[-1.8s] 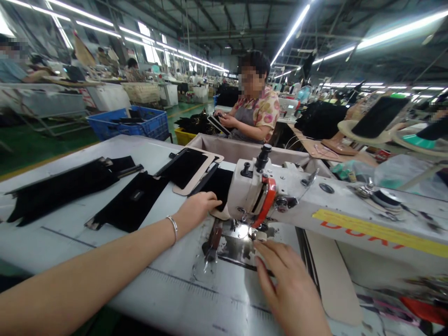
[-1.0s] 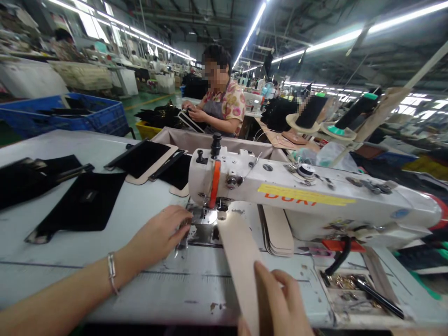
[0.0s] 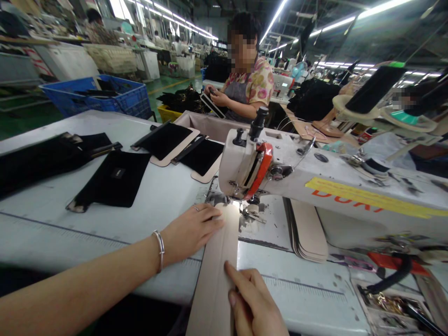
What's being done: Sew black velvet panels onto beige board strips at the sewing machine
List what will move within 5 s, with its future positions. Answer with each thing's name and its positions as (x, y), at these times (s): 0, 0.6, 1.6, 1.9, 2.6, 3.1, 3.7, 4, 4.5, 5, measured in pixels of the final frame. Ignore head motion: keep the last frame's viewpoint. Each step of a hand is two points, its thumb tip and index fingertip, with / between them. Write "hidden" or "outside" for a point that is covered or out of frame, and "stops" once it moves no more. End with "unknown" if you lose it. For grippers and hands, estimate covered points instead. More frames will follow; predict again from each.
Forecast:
beige board strip: (218, 275) (217, 271) (215, 265) (217, 269) (227, 270) (229, 268) (230, 268) (228, 268) (227, 267) (228, 248)
black velvet zipper panel: (115, 179) (115, 179) (164, 229) (179, 244) (190, 269) (195, 261) (196, 262) (195, 264) (194, 262) (201, 229)
left hand: (216, 229)/(226, 224) (217, 224)/(228, 215) unknown
right hand: (239, 291)/(226, 264) (238, 273)/(229, 251) (235, 241)/(224, 222) (234, 233)/(223, 217) (233, 231)/(228, 211) (234, 231)/(229, 207) (233, 232)/(227, 212) stops

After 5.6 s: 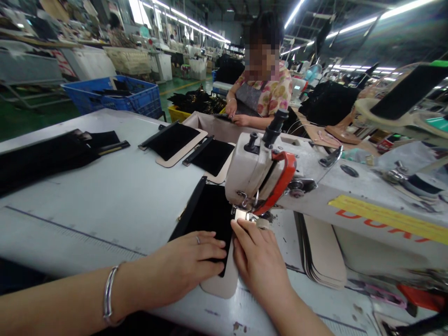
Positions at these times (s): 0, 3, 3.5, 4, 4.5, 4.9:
beige board strip: (231, 248) (215, 172) (219, 174) stops
black velvet zipper panel: (206, 221) (210, 155) (206, 157) stops
beige board strip: (324, 247) (326, 245) (317, 246) (298, 242) (306, 254) (321, 310)
left hand: (209, 274)/(227, 273) (209, 179)/(215, 183) (214, 211)/(221, 204) (275, 251)/(276, 220) (307, 247)/(300, 240) (332, 319)/(307, 303)
right hand: (239, 243)/(232, 222) (307, 248)/(326, 233) (321, 254)/(334, 237) (303, 250)/(323, 233) (319, 261)/(318, 245) (343, 319)/(334, 272)

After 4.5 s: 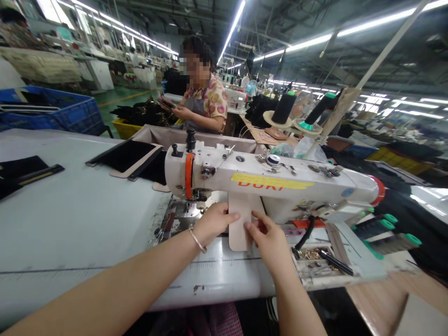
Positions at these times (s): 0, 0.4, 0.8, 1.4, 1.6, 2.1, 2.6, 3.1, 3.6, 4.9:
beige board strip: (240, 220) (237, 244) (196, 279) (181, 264) (181, 263) (179, 264) (186, 254) (180, 262) stops
left hand: (241, 216)/(239, 214) (241, 246)/(237, 248) (182, 243)/(190, 233) (180, 230)/(189, 220) (180, 230)/(189, 220) (180, 230)/(189, 221) (165, 238)/(173, 223) (170, 312)/(194, 279) (168, 308)/(195, 279) (151, 219)/(154, 207)
right hand: (249, 223)/(252, 214) (251, 245)/(254, 225) (210, 273)/(210, 250) (195, 252)/(197, 237) (195, 251)/(197, 237) (198, 247)/(195, 238) (196, 238)/(188, 224) (195, 236)/(187, 222) (195, 235)/(188, 220) (196, 230)/(187, 220)

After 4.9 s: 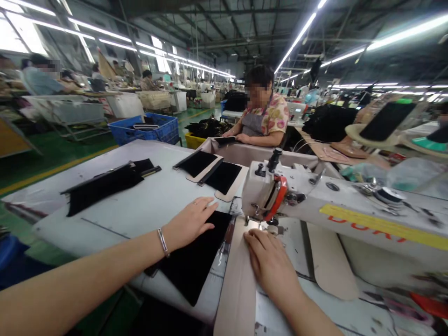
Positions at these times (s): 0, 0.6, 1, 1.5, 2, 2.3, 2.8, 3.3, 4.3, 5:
beige board strip: (239, 280) (248, 287) (250, 286) (250, 288) (251, 287) (251, 278) (250, 260) (246, 243) (248, 225) (246, 223)
black velvet zipper panel: (196, 254) (216, 276) (221, 271) (222, 269) (223, 267) (227, 249) (228, 232) (231, 214) (231, 198) (229, 195)
left hand: (215, 225)/(217, 214) (240, 227)/(241, 227) (243, 221)/(243, 224) (241, 239)/(247, 232) (238, 256)/(250, 244) (230, 294)/(247, 275) (228, 289)/(246, 282) (234, 256)/(244, 258) (243, 225)/(247, 228) (244, 223)/(249, 225)
right hand: (254, 250)/(245, 236) (255, 251)/(247, 228) (255, 251)/(248, 228) (254, 251)/(247, 232) (256, 252)/(249, 233) (255, 251)/(249, 232) (257, 251)/(248, 231) (256, 252)/(248, 232) (255, 248)/(248, 228) (254, 248)/(249, 226)

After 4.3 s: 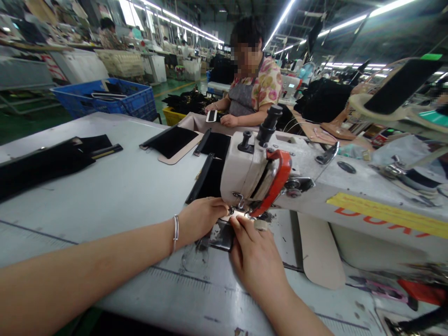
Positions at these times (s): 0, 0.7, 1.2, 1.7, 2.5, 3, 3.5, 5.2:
black velvet zipper panel: (209, 184) (207, 180) (208, 179) (203, 158) (206, 162) stops
beige board strip: (321, 250) (321, 250) (321, 250) (322, 250) (241, 297) (223, 307) (221, 304) (218, 267)
black velvet zipper panel: (39, 172) (39, 172) (39, 172) (39, 172) (39, 172) (39, 172) (39, 172) (2, 163)
left hand: (225, 214)/(231, 217) (226, 213)/(233, 214) (225, 210)/(231, 216) (214, 186)/(218, 188) (219, 245)/(231, 239) (220, 245)/(232, 237) (221, 246)/(231, 237) (51, 175)/(56, 164)
right hand: (238, 240)/(231, 218) (238, 240)/(232, 215) (241, 241)/(232, 225) (314, 257)/(330, 242) unknown

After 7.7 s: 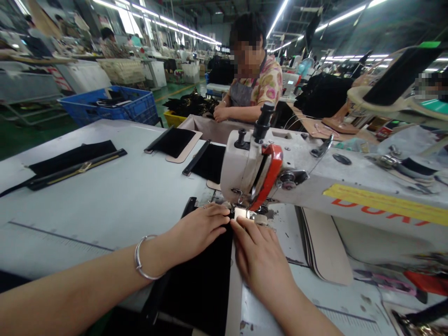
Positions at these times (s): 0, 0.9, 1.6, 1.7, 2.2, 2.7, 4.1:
beige board strip: (236, 283) (232, 283) (234, 280) (235, 279) (234, 282) (234, 270) (235, 220)
black velvet zipper panel: (198, 277) (199, 253) (200, 257) (200, 257) (200, 257) (197, 263) (211, 194)
left hand: (226, 227)/(233, 220) (199, 317)/(216, 298) outside/(216, 322) outside/(216, 321) (203, 309)/(221, 298) (224, 250)/(236, 233) (223, 228)/(230, 224)
right hand: (241, 244)/(232, 220) (241, 274)/(239, 263) outside/(230, 321) outside/(229, 321) outside/(221, 307) (239, 312)/(221, 296) (242, 247)/(234, 240)

